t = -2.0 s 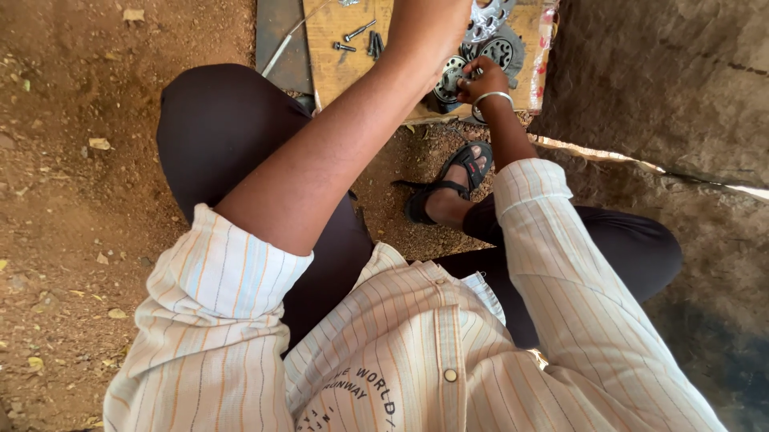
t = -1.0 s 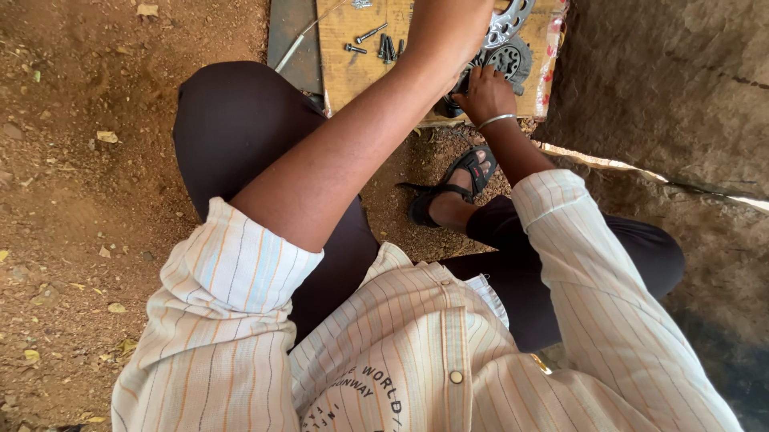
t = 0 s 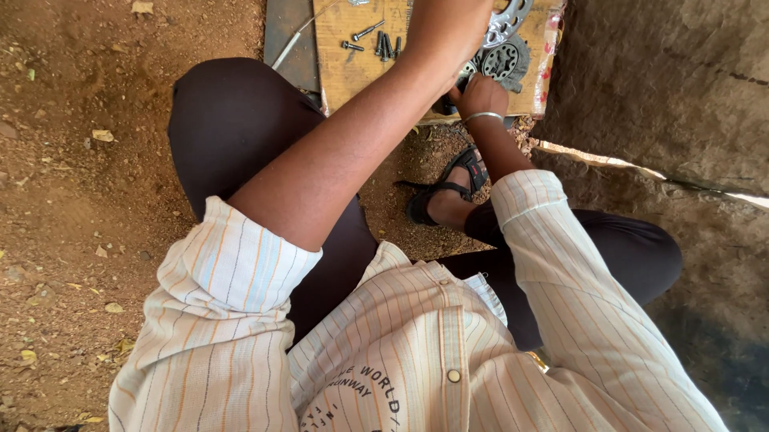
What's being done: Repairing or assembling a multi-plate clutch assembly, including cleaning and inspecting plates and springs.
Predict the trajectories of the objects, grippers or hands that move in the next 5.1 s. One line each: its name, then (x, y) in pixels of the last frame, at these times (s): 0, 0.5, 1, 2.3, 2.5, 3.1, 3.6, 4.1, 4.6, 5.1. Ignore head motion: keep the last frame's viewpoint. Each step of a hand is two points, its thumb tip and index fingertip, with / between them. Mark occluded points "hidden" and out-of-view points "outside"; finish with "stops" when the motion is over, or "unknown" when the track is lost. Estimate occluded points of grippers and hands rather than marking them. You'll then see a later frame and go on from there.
perforated metal disc: (506, 17) (507, 19) (507, 12) (495, 4) (503, 2) (507, 141) (511, 163) (478, 206) (466, 211) (474, 199)
left hand: outside/(481, 17) outside/(479, 17) outside/(487, 1) outside outside (501, 107)/(512, 112) (513, 130)/(522, 137) (479, 64)/(485, 55) (482, 75)/(489, 66) (489, 132)/(479, 127)
right hand: (448, 86)/(474, 89) (452, 81)/(476, 90) (458, 108)/(493, 80) (462, 106)/(496, 83) (512, 117)/(536, 101) (535, 187)/(533, 161) (536, 171)/(529, 171) (493, 199)/(490, 186) (480, 205)/(477, 194) (495, 198)/(488, 195)

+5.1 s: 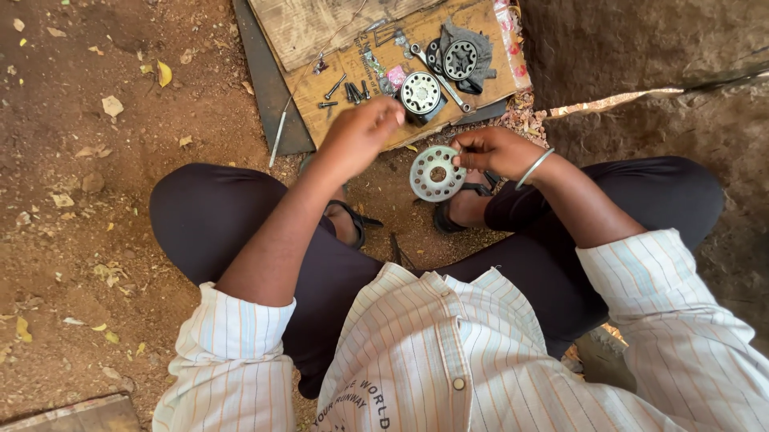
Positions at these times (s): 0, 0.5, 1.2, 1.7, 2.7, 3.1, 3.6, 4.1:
perforated metal disc: (437, 174) (444, 189) (454, 163) (459, 184) (458, 187) (459, 185) (459, 186) (446, 185)
left hand: (400, 113)/(398, 112) (393, 156)/(385, 143) stops
right hand: (454, 165)/(452, 164) (453, 181)/(451, 174) (464, 159)/(461, 149) (465, 175)/(461, 167) (466, 176)/(462, 168) (467, 175)/(461, 167) (467, 175)/(461, 167) (461, 173)/(455, 162)

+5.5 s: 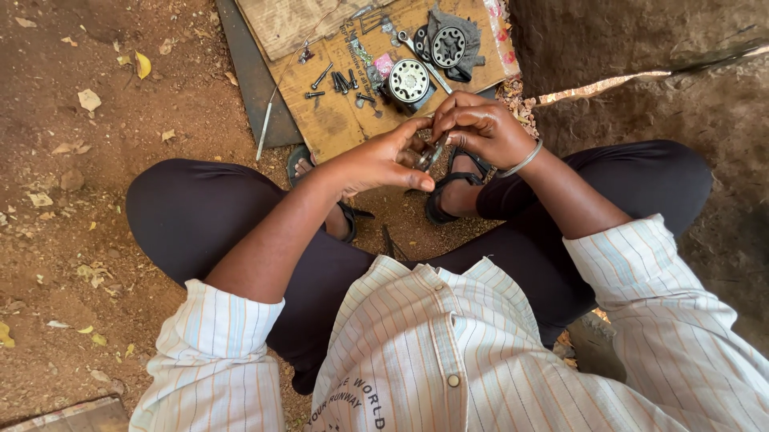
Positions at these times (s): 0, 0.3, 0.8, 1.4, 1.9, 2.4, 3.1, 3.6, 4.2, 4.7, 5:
perforated metal disc: (433, 152) (421, 140) (419, 134) (373, 79) (410, 112) (347, 56) (361, 60) (364, 78) (407, 82) (335, 50) (324, 29)
left hand: (431, 185)/(434, 123) (432, 186)/(421, 105) (422, 172)/(420, 91) (407, 106)/(362, 42) (419, 147)/(410, 67) (385, 89)/(322, 20) (396, 88)/(349, 40) (396, 105)/(351, 49) (427, 96)/(404, 49) (363, 64)/(331, 33) (356, 30)/(331, 35)
right hand: (444, 144)/(436, 136) (447, 130)/(435, 110) (456, 105)/(440, 118) (562, 19)/(538, 30) (441, 115)/(436, 117) (535, 24)/(525, 24) (523, 26)/(516, 26) (565, 32)/(552, 34) (549, 112)/(538, 105) (480, 48)/(493, 43) (449, 72)/(480, 41)

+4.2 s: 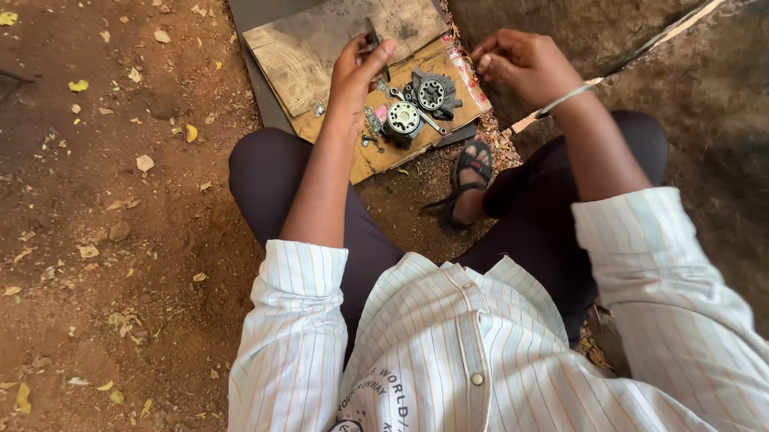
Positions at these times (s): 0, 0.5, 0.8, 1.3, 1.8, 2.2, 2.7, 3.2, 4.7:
perforated metal disc: (376, 50) (318, 29) (307, 29) (334, 32) (327, 28) (330, 16) (333, 21) (340, 24) (346, 25)
metal ring with inner gear: (430, 94) (430, 94) (430, 94) (423, 76) (428, 65) (396, 102) (395, 104) (396, 108) (401, 111)
left hand: (392, 47)/(371, 35) (341, 30)/(313, 24) (333, 23)/(312, 39) (363, 47)/(318, 15) (354, 41)/(309, 13) (360, 31)/outside (361, 35)/outside (369, 40)/(318, 1) (373, 40)/(325, 1)
right hand: (487, 53)/(479, 53) (435, 68)/(445, 65) (413, 93)/(435, 67) (411, 95)/(421, 57) (414, 81)/(430, 46) (391, 126)/(392, 84) (394, 126)/(392, 81) (401, 128)/(389, 84) (409, 125)/(394, 94)

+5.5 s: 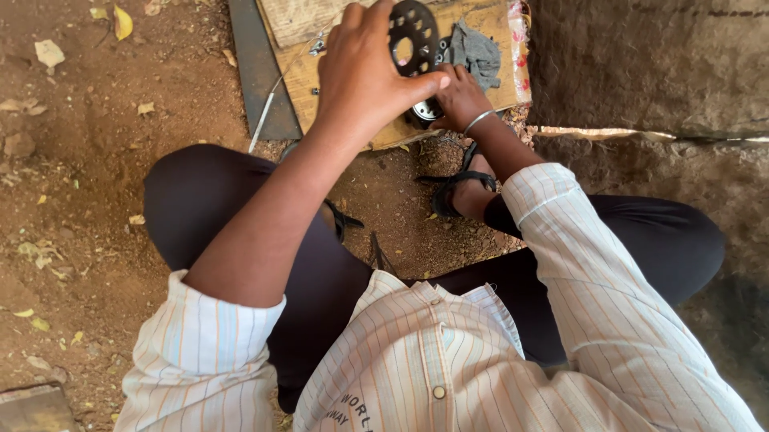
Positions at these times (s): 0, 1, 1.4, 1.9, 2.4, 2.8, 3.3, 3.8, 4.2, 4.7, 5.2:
perforated metal disc: (408, 42) (409, 49) (405, 51) (407, 52) (408, 53) (411, 56) (411, 57) (411, 59) (414, 57) stops
left hand: (445, 81)/(394, 0) (440, 91)/(396, 6) (438, 93)/(392, 9) (437, 93)/(393, 11) (437, 94)/(391, 10) (440, 98)/(393, 13) (438, 100)/(392, 15) (438, 100)/(392, 17) (441, 98)/(397, 14) (439, 98)/(397, 15) (445, 95)/(401, 10)
right hand: (433, 132)/(431, 80) (420, 123)/(437, 71) (419, 126)/(435, 70) (418, 123)/(436, 72) (414, 121)/(443, 78) (420, 113)/(445, 87) (423, 114)/(446, 87) (419, 115)/(445, 87) (430, 113)/(451, 90) (419, 117)/(449, 88) (426, 130)/(436, 76)

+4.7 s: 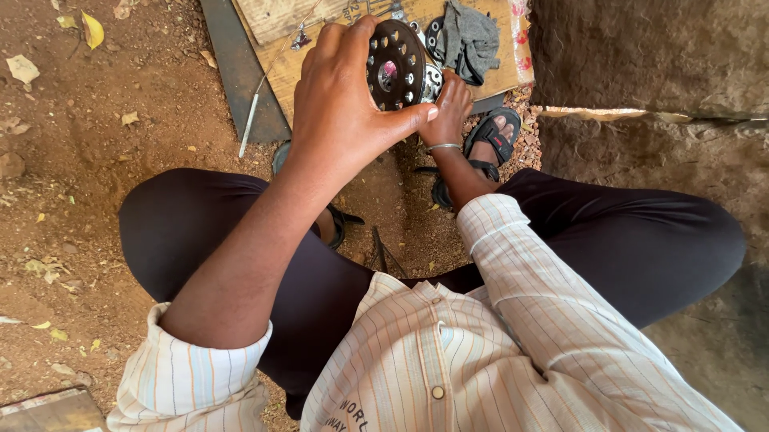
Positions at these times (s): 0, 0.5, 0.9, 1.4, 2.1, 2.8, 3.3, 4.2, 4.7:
perforated metal disc: (393, 68) (396, 66) (398, 65) (397, 67) (387, 70) (403, 72) (407, 63) (399, 37) (401, 54)
metal ring with inner gear: (431, 82) hidden hidden hidden (486, 43) (468, 43) stops
short dark metal shaft: hidden hidden hidden hidden (434, 80) hidden hidden (418, 119) (446, 178)
left hand: (424, 112)/(369, 20) (430, 109)/(372, 14) (432, 107)/(373, 16) (431, 111)/(377, 16) (428, 114)/(363, 25) (443, 117)/(372, 21) (442, 111)/(366, 14) (428, 79)/(374, 16) (428, 94)/(359, 10)
right hand: (414, 104)/(446, 70) (422, 118)/(431, 58) (426, 112)/(433, 58) (428, 114)/(430, 57) (468, 66)/(511, 20) (429, 94)/(448, 61) (414, 76)/(419, 38) (440, 91)/(445, 61) (470, 116)/(471, 85)

